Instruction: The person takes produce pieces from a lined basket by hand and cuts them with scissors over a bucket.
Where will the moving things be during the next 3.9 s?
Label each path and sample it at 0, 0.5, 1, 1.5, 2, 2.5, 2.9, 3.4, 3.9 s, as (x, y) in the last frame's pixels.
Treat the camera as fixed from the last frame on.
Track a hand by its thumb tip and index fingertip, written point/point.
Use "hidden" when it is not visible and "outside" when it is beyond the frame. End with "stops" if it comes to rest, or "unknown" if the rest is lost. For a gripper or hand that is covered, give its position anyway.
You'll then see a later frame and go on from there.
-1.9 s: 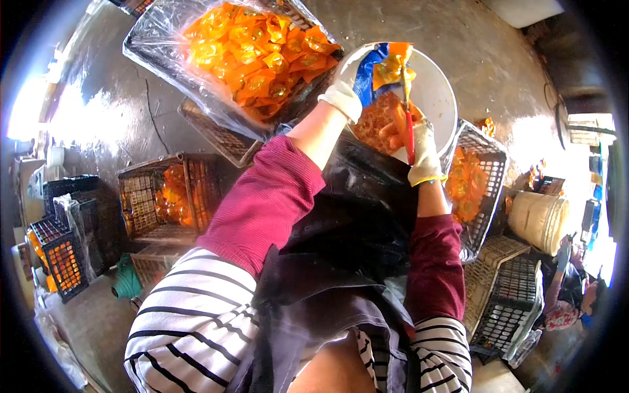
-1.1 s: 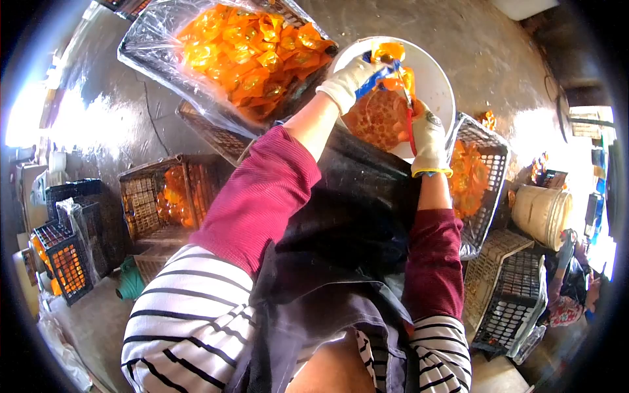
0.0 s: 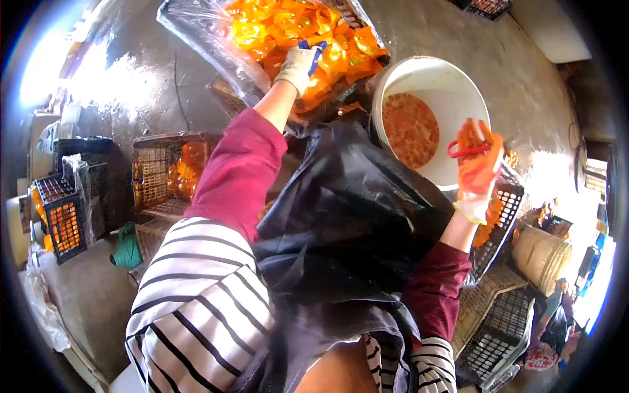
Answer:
red-handled scissors: (477, 151) (444, 144) (440, 138) (443, 138) stops
orange plastic packet: (316, 47) (444, 86) (437, 81) (441, 85) (448, 92) (447, 99) (449, 104) (444, 108) (445, 96)
left hand: (327, 47)/(325, 53) (435, 70)/(434, 66) (422, 65)/(418, 71) (432, 70)/(430, 68) (435, 90)/(431, 80) (433, 96)/(431, 88) (435, 92)/(433, 80) (437, 95)/(435, 90) (438, 99)/(430, 92)
right hand: (497, 139)/(482, 123) (437, 133)/(432, 127) (426, 130)/(428, 123) (435, 132)/(431, 128) (438, 128)/(440, 122) (445, 130)/(438, 126) (441, 133)/(435, 131) (440, 135)/(436, 132) (443, 136)/(447, 130)

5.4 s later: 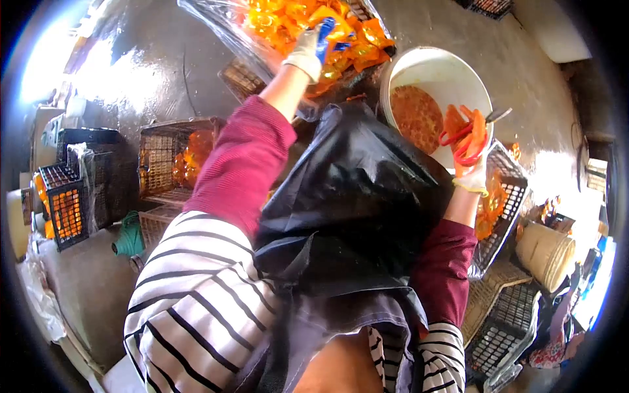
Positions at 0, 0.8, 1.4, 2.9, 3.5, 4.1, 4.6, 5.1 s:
red-handled scissors: (474, 133) (445, 124) (445, 120) (454, 122) (503, 152) (437, 118) (450, 125) (445, 118)
orange plastic packet: (334, 29) (441, 70) (448, 76) (453, 79) hidden hidden hidden hidden
orange plastic packet: hidden hidden hidden hidden (369, 25) (416, 55) (450, 72) (449, 75)
left hand: (329, 23)/(328, 31) (438, 56)/(442, 57) (433, 82)/(427, 80) (444, 84)/(441, 75) (375, 30)/(358, 14) (400, 44)/(407, 38) (433, 63)/(438, 61) (431, 66)/(431, 62)
right hand: (478, 115)/(462, 108) (438, 111)/(431, 113) (434, 106)/(435, 98) (453, 121)/(451, 114) (525, 158)/(514, 125) (423, 117)/(426, 105) (441, 119)/(435, 114) (439, 106)/(443, 98)

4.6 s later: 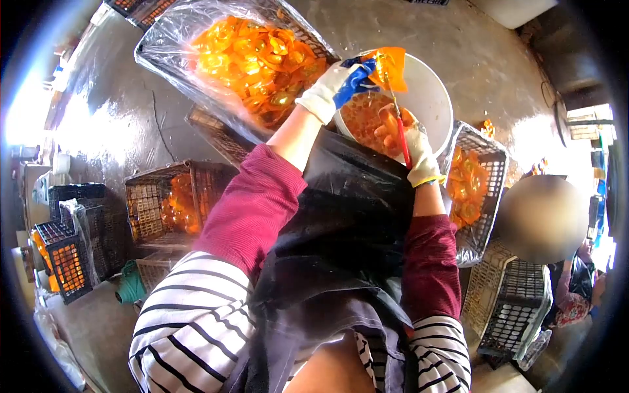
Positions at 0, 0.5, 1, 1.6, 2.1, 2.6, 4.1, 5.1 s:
red-handled scissors: (399, 120) (397, 115) (399, 114) (398, 116) (401, 116) (402, 118) (445, 121) (428, 112)
orange plastic packet: (388, 69) (389, 72) (391, 74) (391, 76) (394, 83) (395, 86) hidden hidden
left hand: (368, 65)/(375, 62) (369, 68)/(371, 65) (368, 76)/(375, 61) (370, 80)/(369, 76) (374, 85)/(376, 74) (377, 77)/(375, 70) (280, 45)/(261, 25) (326, 77)/(323, 54)
right hand: (388, 116)/(383, 113) (388, 105)/(391, 96) (388, 111)/(392, 106) (391, 108)/(396, 99) (395, 116)/(393, 106) (395, 114)/(392, 111) (464, 108)/(442, 91) (439, 91)/(419, 87)

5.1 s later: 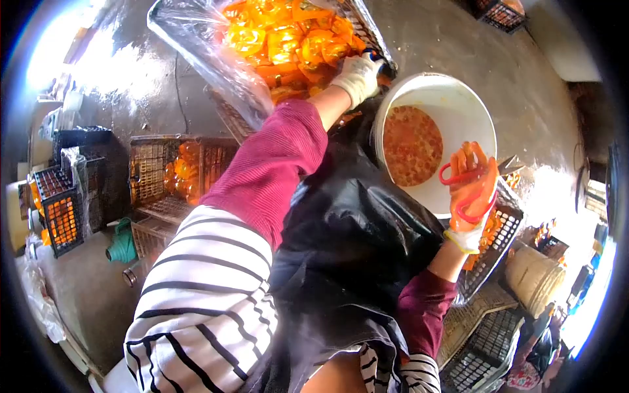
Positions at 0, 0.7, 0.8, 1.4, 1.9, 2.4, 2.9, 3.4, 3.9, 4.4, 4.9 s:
red-handled scissors: (477, 179) (441, 183) (440, 176) (444, 174) (450, 166) (447, 160) (451, 171) (450, 168) (499, 215) (483, 184) (443, 168)
orange plastic packet: hidden (350, 48) (403, 63) (441, 119) (457, 109) (456, 131) (455, 120) (455, 132) hidden hidden hidden
orange plastic packet: hidden hidden hidden hidden hidden hidden hidden hidden (363, 57) (347, 55) (431, 96)
left hand: (376, 85)/(379, 58) (344, 32)/(343, 39) (402, 51)/(387, 50) (449, 90)/(458, 93) (438, 116)/(437, 116) (438, 134)/(431, 133) (448, 116)/(444, 108) (447, 148)/(441, 128) (369, 70)/(351, 40) (336, 41)/(352, 40) (438, 91)/(432, 91)
right hand: (497, 162)/(478, 146) (449, 162)/(440, 151) (429, 162)/(428, 149) (437, 169)/(434, 159) (443, 160)/(452, 149) (446, 157)/(449, 148) (444, 162)/(439, 153) (450, 168)/(452, 160) (524, 220)/(510, 179) (506, 178)/(491, 154) (430, 164)/(430, 156)

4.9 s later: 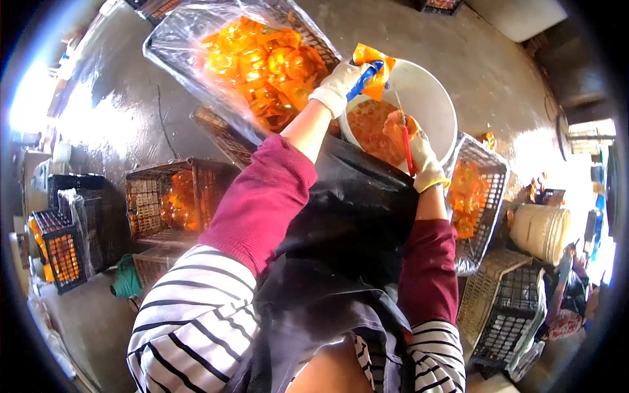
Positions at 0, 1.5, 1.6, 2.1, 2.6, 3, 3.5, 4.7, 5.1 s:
red-handled scissors: (404, 128) (418, 123) (420, 124) (418, 133) (464, 141) (451, 143) (408, 137) (401, 122) (416, 125)
orange plastic packet: (374, 71) (409, 80) (413, 79) (425, 92) hidden hidden hidden hidden hidden
orange plastic packet: hidden hidden hidden hidden hidden hidden (340, 50) (399, 85) (409, 83)
left hand: (377, 64)/(376, 68) (401, 80)/(401, 77) (402, 81)/(406, 83) (354, 79)/(346, 62) (308, 108)/(309, 88) (303, 113)/(300, 98) (330, 38)/(342, 37) (393, 85)/(390, 89) (401, 83)/(400, 81)
right hand: (391, 127)/(390, 121) (406, 117)/(403, 113) (408, 116)/(404, 114) (421, 111)/(400, 111) (486, 132)/(473, 110) (472, 132)/(455, 115) (402, 115)/(391, 111) (391, 115)/(391, 113) (407, 115)/(398, 115)

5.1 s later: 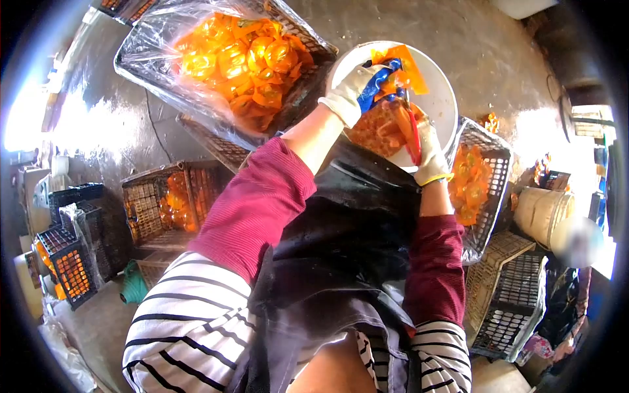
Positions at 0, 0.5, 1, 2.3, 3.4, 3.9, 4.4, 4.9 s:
red-handled scissors: (411, 118) (416, 126) (473, 128) (394, 112) (378, 106) (393, 111) (463, 123) (417, 118)
orange plastic packet: (402, 70) (426, 77) hidden hidden hidden hidden hidden hidden
left hand: (392, 70)/(392, 67) (331, 47)/(318, 34) (284, 54)/(279, 48) (363, 81)/(362, 80) (363, 49)/(373, 57) (361, 65)/(364, 61) (260, 68)/(272, 45) (247, 28)/(256, 30)
right hand: (400, 107)/(391, 106) (414, 99)/(392, 98) (501, 122)/(483, 94) (382, 104)/(382, 96) (365, 100)/(362, 101) (384, 110)/(390, 110) (490, 118)/(467, 91) (437, 98)/(419, 93)

